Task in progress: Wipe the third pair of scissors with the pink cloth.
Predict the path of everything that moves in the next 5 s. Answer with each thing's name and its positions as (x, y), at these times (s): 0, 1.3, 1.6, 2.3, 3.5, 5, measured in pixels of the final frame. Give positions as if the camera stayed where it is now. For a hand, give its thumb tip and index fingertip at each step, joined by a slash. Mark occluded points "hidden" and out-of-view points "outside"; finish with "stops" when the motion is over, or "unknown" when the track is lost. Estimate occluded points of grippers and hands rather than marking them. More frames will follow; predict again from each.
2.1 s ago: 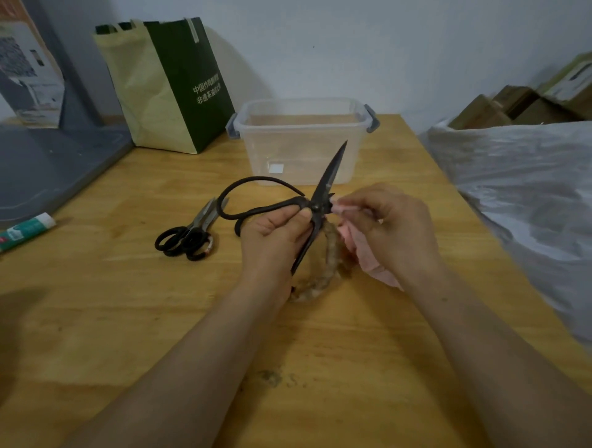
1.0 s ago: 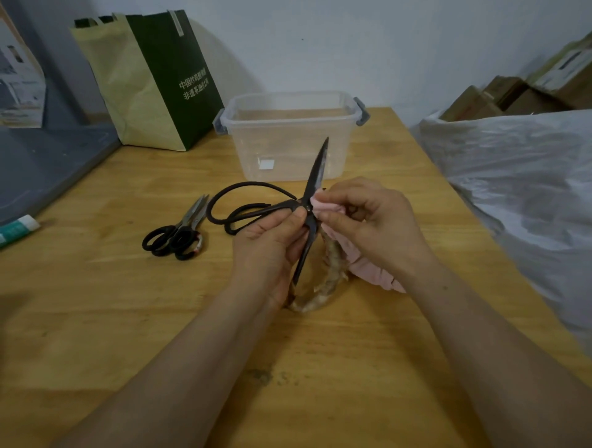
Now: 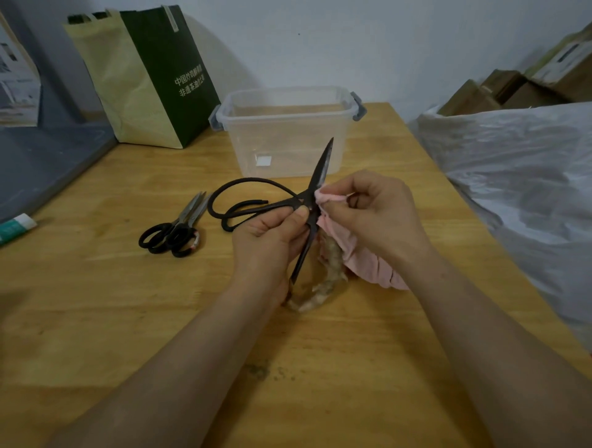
pink cloth: (359, 253) (358, 256) (356, 258) (358, 260) (371, 255) (370, 251)
left hand: (307, 214)/(313, 210) (300, 210)/(303, 205) (310, 211)/(311, 206) (313, 213)/(317, 203) (309, 212)/(312, 207) (302, 204)/(303, 199)
right hand: (323, 201)/(321, 196) (337, 197)/(329, 168) (335, 189)/(332, 179) (323, 188)/(335, 191) (334, 221)/(332, 213) (340, 216)/(333, 201)

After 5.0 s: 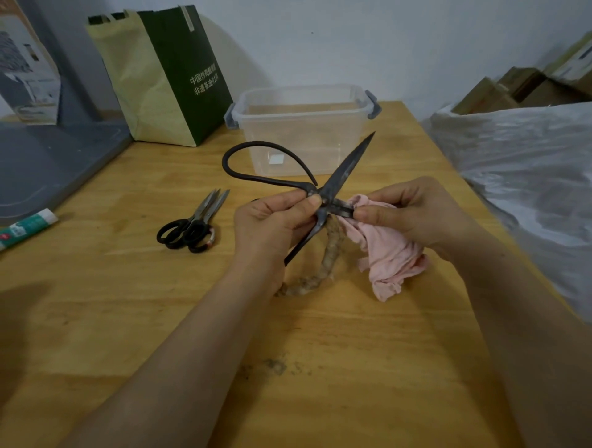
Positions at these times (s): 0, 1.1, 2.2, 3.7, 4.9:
large black scissors with wrapped handle: (324, 202) (324, 200) (308, 193) (323, 199) (335, 213)
pink cloth: (387, 249) (387, 248) (406, 241) (399, 202) (380, 240)
left hand: (318, 202)/(319, 196) (319, 201)/(317, 195) (303, 193)/(297, 187) (318, 197)/(316, 192) (328, 210)/(329, 206)
right hand: (356, 214)/(349, 198) (354, 214)/(347, 198) (375, 206)/(371, 201) (397, 152)/(400, 147) (351, 228)/(359, 219)

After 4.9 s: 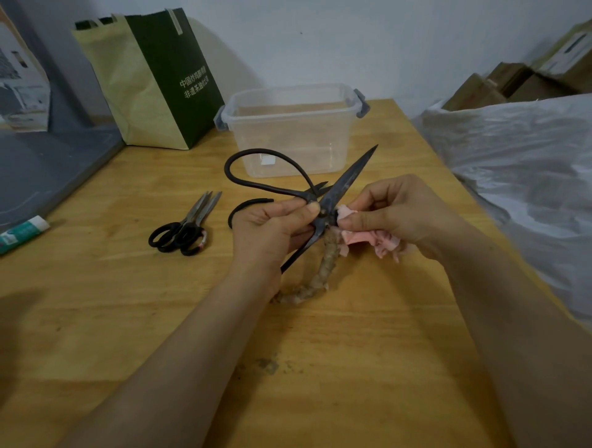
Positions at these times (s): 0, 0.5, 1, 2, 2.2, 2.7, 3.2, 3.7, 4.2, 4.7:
large black scissors with wrapped handle: (324, 212) (317, 208) (321, 209) (308, 206) (317, 212) (313, 211) (312, 209) (310, 204) (311, 206) (305, 202)
pink cloth: (368, 237) (364, 236) (359, 237) (353, 237) (352, 239) (347, 238) (347, 238) (349, 236) stops
left hand: (317, 209)/(317, 205) (312, 207)/(313, 204) (316, 207)/(319, 204) (303, 202)/(302, 202) (312, 207)/(315, 207) (308, 204)/(311, 205) (308, 204)/(310, 202) (305, 199)/(306, 198) (305, 200)/(308, 200) (301, 195)/(301, 194)
right hand: (339, 227)/(347, 217) (337, 221)/(345, 215) (329, 212)/(332, 214) (333, 209)/(328, 203) (324, 206)/(320, 207) (323, 206)/(318, 208) (324, 208)/(318, 208) (325, 206)/(319, 199) (327, 208)/(322, 201) (330, 207)/(324, 197)

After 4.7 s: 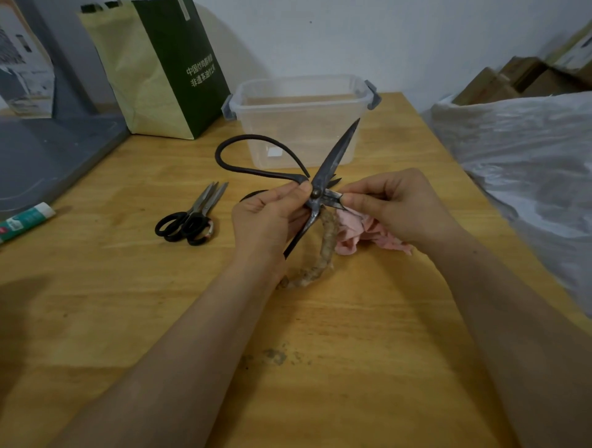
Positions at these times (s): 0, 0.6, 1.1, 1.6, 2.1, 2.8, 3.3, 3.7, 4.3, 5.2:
large black scissors with wrapped handle: (315, 193) (315, 194) (310, 190) (303, 191) (278, 178) (309, 198) (306, 194) (310, 194) (311, 197) (321, 200)
pink cloth: (363, 231) (364, 232) (365, 231) (369, 231) (387, 220) (346, 232) (359, 240) (368, 232) (346, 225) (357, 229)
left hand: (312, 186)/(312, 186) (310, 186)/(307, 185) (305, 182)/(300, 181) (298, 183)/(292, 183) (272, 171)/(271, 174) (305, 192)/(304, 197) (300, 187)/(300, 189) (303, 188)/(305, 190) (302, 189)/(301, 192) (316, 192)/(322, 191)
right hand: (341, 199)/(335, 189) (344, 204)/(341, 196) (348, 201)/(343, 192) (358, 202)/(354, 190) (393, 181)/(388, 181) (316, 200)/(316, 194) (333, 198)/(332, 195) (346, 184)/(347, 186) (335, 179)/(332, 179) (334, 198)/(326, 195)

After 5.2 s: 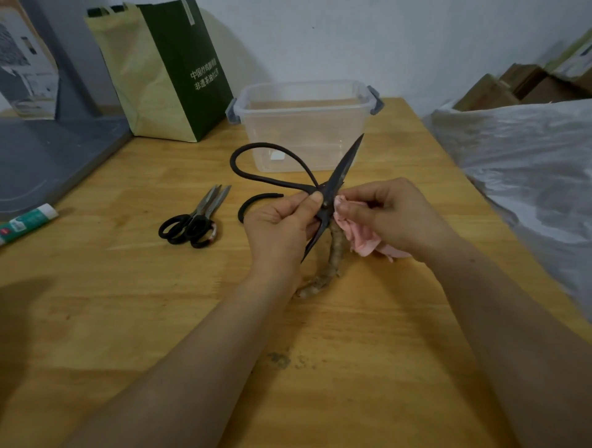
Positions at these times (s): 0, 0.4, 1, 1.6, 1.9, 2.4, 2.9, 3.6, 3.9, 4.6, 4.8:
large black scissors with wrapped handle: (326, 204) (320, 204) (312, 197) (313, 195) (304, 193) (314, 198) (308, 199) (321, 201) (320, 203) stops
pink cloth: (361, 234) (365, 236) (380, 236) (374, 232) (378, 232) (377, 233) (392, 235) (358, 227) (352, 231) (353, 227) (375, 237)
left hand: (320, 197)/(326, 195) (315, 196)/(317, 196) (306, 188)/(307, 189) (310, 188)/(309, 188) (300, 184)/(297, 185) (309, 188)/(305, 190) (303, 189)/(298, 192) (312, 195)/(317, 202) (314, 199)/(317, 204) (311, 199)/(313, 204) (308, 197)/(310, 202)
right hand: (338, 203)/(330, 199) (337, 206)/(335, 212) (346, 208)/(344, 202) (341, 202)/(340, 200) (346, 204)/(343, 199) (343, 205)/(342, 200) (365, 210)/(360, 204) (331, 197)/(331, 187) (329, 197)/(328, 194) (327, 196)/(327, 193) (350, 190)/(349, 189)

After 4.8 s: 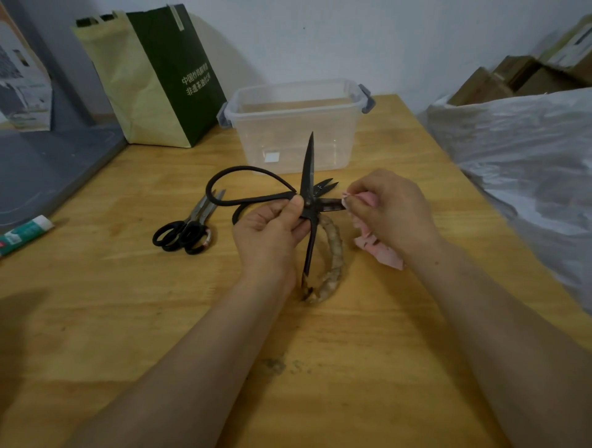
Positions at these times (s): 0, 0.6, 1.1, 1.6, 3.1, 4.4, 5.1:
large black scissors with wrapped handle: (308, 203) (298, 202) (301, 209) (319, 216) (332, 212) (335, 210) (341, 207)
pink cloth: (369, 236) (351, 233) (415, 209) (349, 230) (354, 206) (342, 210) (349, 195)
left hand: (300, 199)/(302, 204) (289, 197)/(289, 202) (294, 199)/(293, 205) (323, 228)/(322, 215) (330, 212)/(326, 207) (334, 212)/(338, 207) (345, 218)/(343, 202)
right hand: (342, 191)/(342, 190) (329, 201)/(325, 196) (407, 162)/(400, 161) (328, 217)/(321, 209) (348, 186)/(348, 188) (338, 207)/(339, 207) (344, 187)/(346, 198)

